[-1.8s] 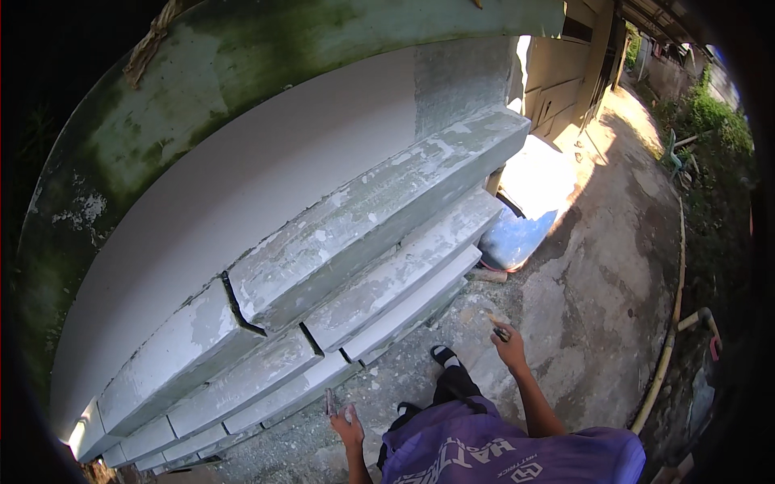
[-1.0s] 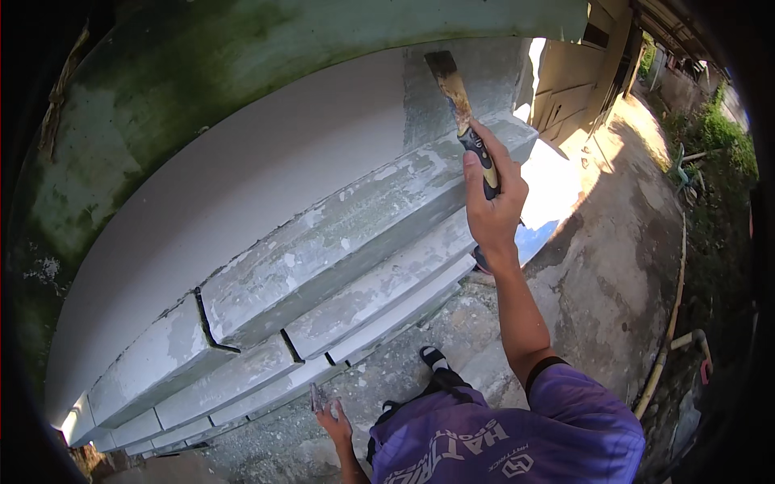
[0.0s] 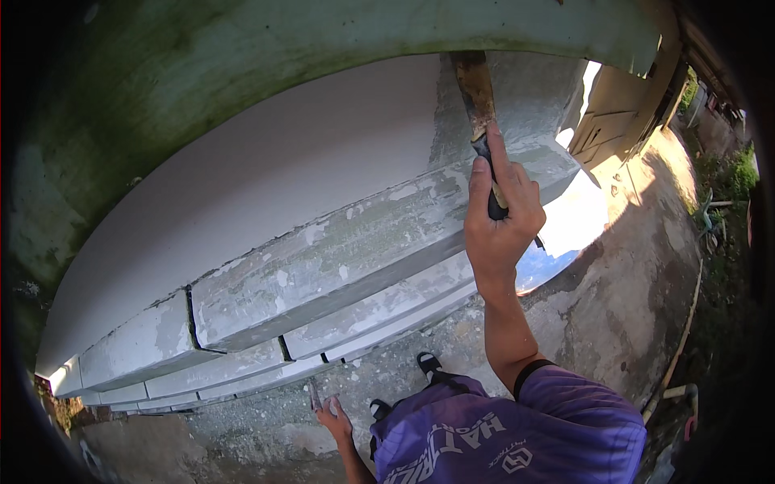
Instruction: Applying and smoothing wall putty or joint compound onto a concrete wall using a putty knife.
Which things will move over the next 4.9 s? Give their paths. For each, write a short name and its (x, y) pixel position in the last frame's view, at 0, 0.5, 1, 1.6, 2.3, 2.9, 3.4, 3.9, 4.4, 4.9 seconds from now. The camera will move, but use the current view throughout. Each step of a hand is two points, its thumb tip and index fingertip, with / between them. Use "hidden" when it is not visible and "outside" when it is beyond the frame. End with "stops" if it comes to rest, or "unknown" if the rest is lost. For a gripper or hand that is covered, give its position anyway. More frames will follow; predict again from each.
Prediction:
rusty putty knife with black and yellow handle: (482, 133) (480, 143) (483, 129) (483, 120) (486, 136) (490, 126) (484, 157) (482, 143) (478, 156) (478, 153)
putty-covered wide scraper: (315, 398) (307, 407) stops
left hand: (336, 399)/(335, 396) (326, 408)/(324, 405) (322, 408)/(322, 407) (325, 407)/(323, 404) (321, 407)/(321, 404) (319, 409)/(319, 408) (321, 408)/(319, 404) (324, 407)/(325, 406) (320, 411)/(319, 409) (320, 407)/(325, 407)
right hand: (476, 173)/(491, 133) (478, 175)/(487, 139) (482, 160)/(494, 123) (476, 154)/(494, 114) (480, 170)/(493, 133) (489, 158)/(500, 121) (485, 188)/(495, 153) (479, 180)/(491, 142) (474, 192)/(486, 155) (471, 190)/(488, 151)

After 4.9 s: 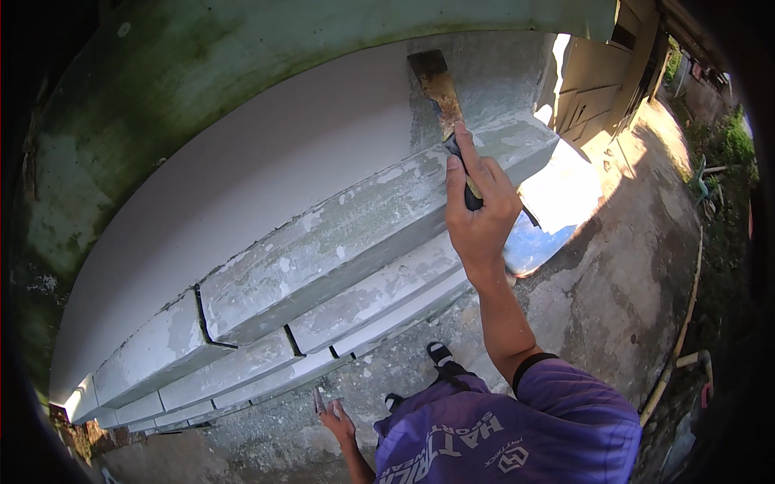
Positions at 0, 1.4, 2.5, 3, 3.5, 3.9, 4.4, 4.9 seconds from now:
rusty putty knife with black and yellow handle: (453, 133) (453, 155) (468, 142) (470, 131) (450, 142) (452, 134) (452, 140) (450, 133)
left hand: (335, 402)/(340, 403) (336, 402)/(337, 401) (337, 404)/(341, 405) (342, 390)/(337, 385) (345, 397)/(336, 390) (337, 401)/(342, 400) (335, 401)/(333, 397) (332, 402)/(333, 398)
right hand: (451, 168)/(461, 130) (454, 187)/(461, 152) (478, 173)/(475, 144) (483, 159)/(475, 134) (454, 175)/(459, 141) (455, 170)/(462, 135) (453, 174)/(459, 139) (452, 167)/(459, 132)

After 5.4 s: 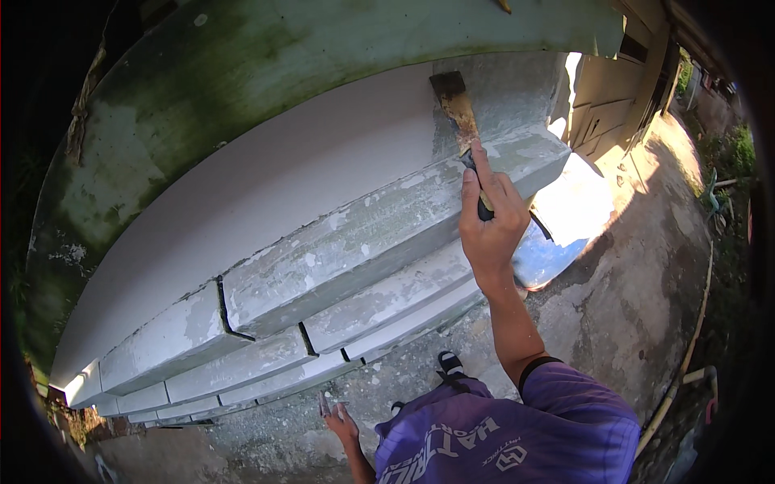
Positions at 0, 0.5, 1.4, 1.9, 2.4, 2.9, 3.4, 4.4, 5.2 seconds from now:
rusty putty knife with black and yellow handle: (469, 146) (468, 153) (446, 381) (460, 390) (553, 391) (592, 401) (577, 390) (537, 236) (612, 205)
putty-covered wide scraper: (323, 405) (323, 405) (303, 374) (347, 379) (456, 279) (544, 271) (388, 413) (346, 441) (209, 396)
left hand: (338, 404)/(334, 397) (341, 405)/(340, 402) (330, 392)/(326, 386) (381, 397)/(370, 384) (484, 308)/(474, 300) (580, 287)/(566, 283) (385, 404)/(392, 403) (344, 431)/(354, 439) (248, 400)/(233, 390)
right hand: (468, 175)/(475, 143) (469, 184)/(477, 149) (450, 399)/(450, 377) (465, 407)/(462, 385) (554, 407)/(557, 388) (589, 414)/(596, 397) (575, 405)/(581, 386) (552, 258)/(562, 242) (608, 226)/(621, 216)

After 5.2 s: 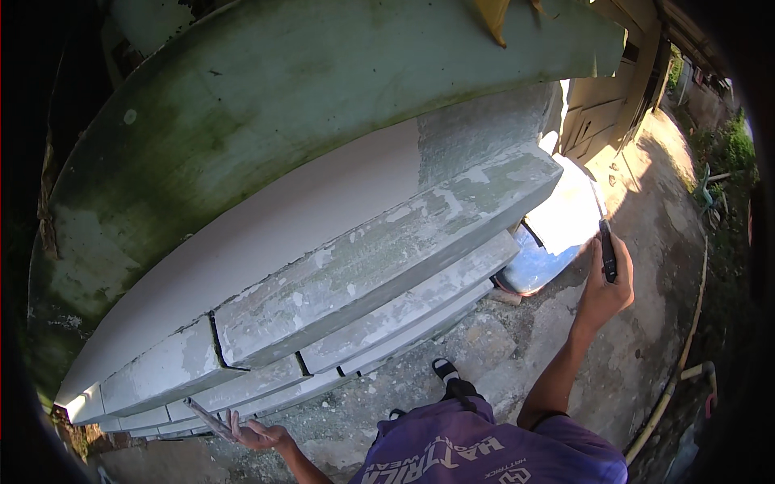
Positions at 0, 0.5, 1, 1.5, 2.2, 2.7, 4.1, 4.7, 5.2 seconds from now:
rusty putty knife with black and yellow handle: (604, 226) (597, 280) (628, 329) (640, 335) (560, 284) (539, 195) (500, 147) (498, 165) (530, 168)
putty-covered wide scraper: (209, 419) (231, 316) (388, 205) (599, 216) (367, 383) (303, 423) (260, 423) (195, 401) (209, 341)
left hand: (248, 422)/(233, 412) (311, 323)/(269, 297) (478, 258)/(407, 221) (587, 277)/(591, 245) (378, 406)/(386, 399) (331, 434)/(325, 428) (299, 425)/(286, 422) (251, 390)/(218, 387) (268, 349)/(248, 326)
right hand: (600, 248)/(614, 238) (598, 302)/(610, 294) (625, 345)/(636, 340) (635, 354)/(645, 350) (583, 312)/(581, 298) (566, 219)/(577, 206) (560, 146)/(566, 142) (553, 162)/(559, 155) (569, 178)/(576, 172)

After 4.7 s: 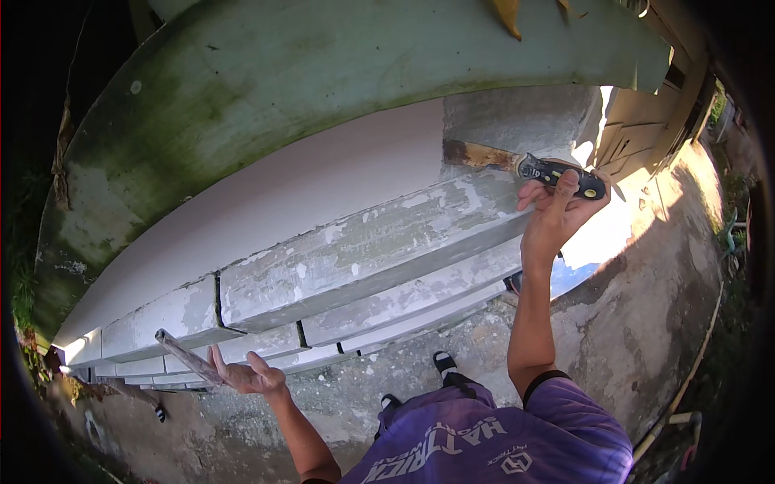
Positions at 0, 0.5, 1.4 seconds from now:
rusty putty knife with black and yellow handle: (523, 166) (556, 175) (548, 190)
putty-covered wide scraper: (189, 357) (211, 301) (213, 299)
left hand: (245, 354)/(213, 347) (268, 317)/(252, 291) (264, 316)/(252, 291)
right hand: (580, 172)/(588, 166) (594, 191)/(603, 187) (602, 209)/(604, 202)

